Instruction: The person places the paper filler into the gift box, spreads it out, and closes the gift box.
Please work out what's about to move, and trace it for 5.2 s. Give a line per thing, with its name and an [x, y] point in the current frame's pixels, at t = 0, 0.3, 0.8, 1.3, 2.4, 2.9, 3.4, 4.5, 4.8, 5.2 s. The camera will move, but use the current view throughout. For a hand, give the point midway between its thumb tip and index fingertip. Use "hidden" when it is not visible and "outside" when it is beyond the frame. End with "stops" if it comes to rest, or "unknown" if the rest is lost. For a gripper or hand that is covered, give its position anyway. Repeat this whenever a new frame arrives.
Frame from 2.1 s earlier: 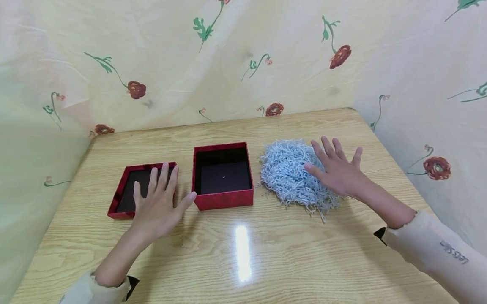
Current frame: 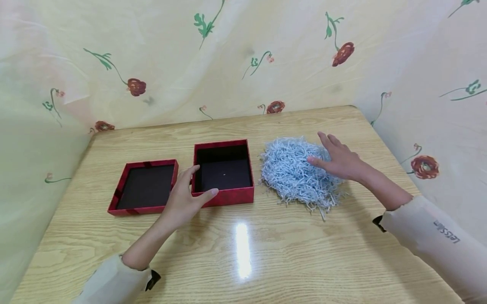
light blue shredded paper filler: [298, 173] [298, 173] [298, 173] [298, 172] [300, 170] [302, 164] [304, 163] [299, 154] [292, 150] [280, 148]
right hand: [322, 145] [318, 148] [306, 160] [306, 166] [314, 158] [317, 153] [320, 151] [315, 142] [309, 140] [298, 139]

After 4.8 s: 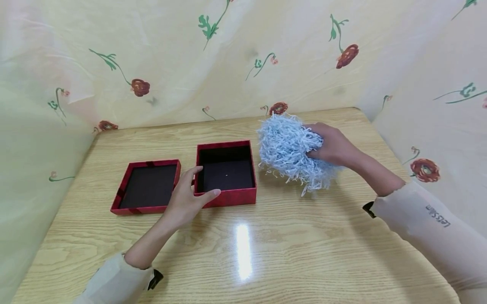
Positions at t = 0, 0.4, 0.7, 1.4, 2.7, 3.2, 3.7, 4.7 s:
light blue shredded paper filler: [294, 153] [283, 151] [272, 151] [255, 152] [228, 161] [223, 164] stops
right hand: [312, 142] [301, 141] [290, 141] [275, 139] [241, 148] [230, 156] [229, 157] [214, 155]

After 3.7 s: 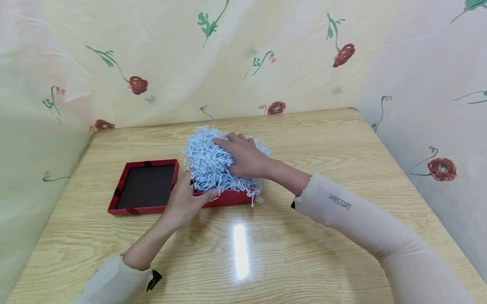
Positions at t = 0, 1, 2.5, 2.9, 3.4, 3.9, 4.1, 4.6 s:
right hand: [229, 154] [215, 152] [209, 162] [212, 151] [216, 158] [208, 168] stops

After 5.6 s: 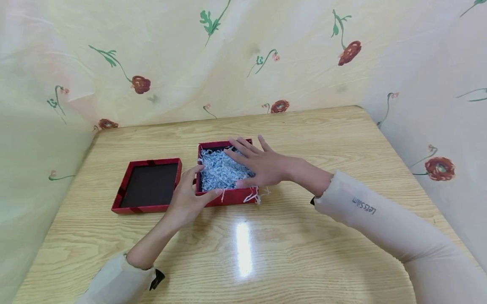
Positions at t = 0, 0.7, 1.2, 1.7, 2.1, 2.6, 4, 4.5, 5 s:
right hand: [238, 166] [228, 173] [221, 165] [234, 163] [241, 168] [237, 164] [262, 148] [280, 148] [292, 153]

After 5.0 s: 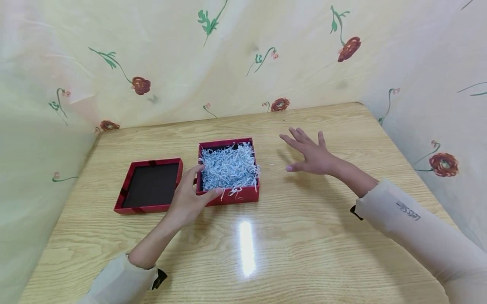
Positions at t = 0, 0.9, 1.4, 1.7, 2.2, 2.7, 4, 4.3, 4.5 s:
right hand: [292, 151] [301, 166] [301, 170] [302, 171] [306, 165] [299, 170] [301, 153] [299, 149] [296, 148]

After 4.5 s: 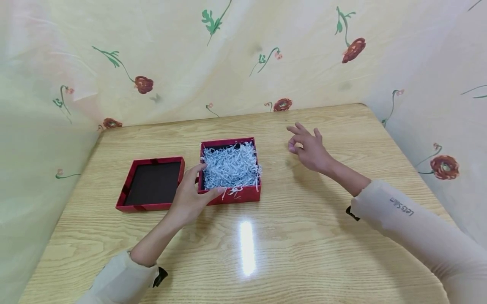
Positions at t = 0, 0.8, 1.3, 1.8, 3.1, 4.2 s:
right hand: [298, 150] [268, 149] [248, 161] [235, 160] [219, 173] [231, 162]

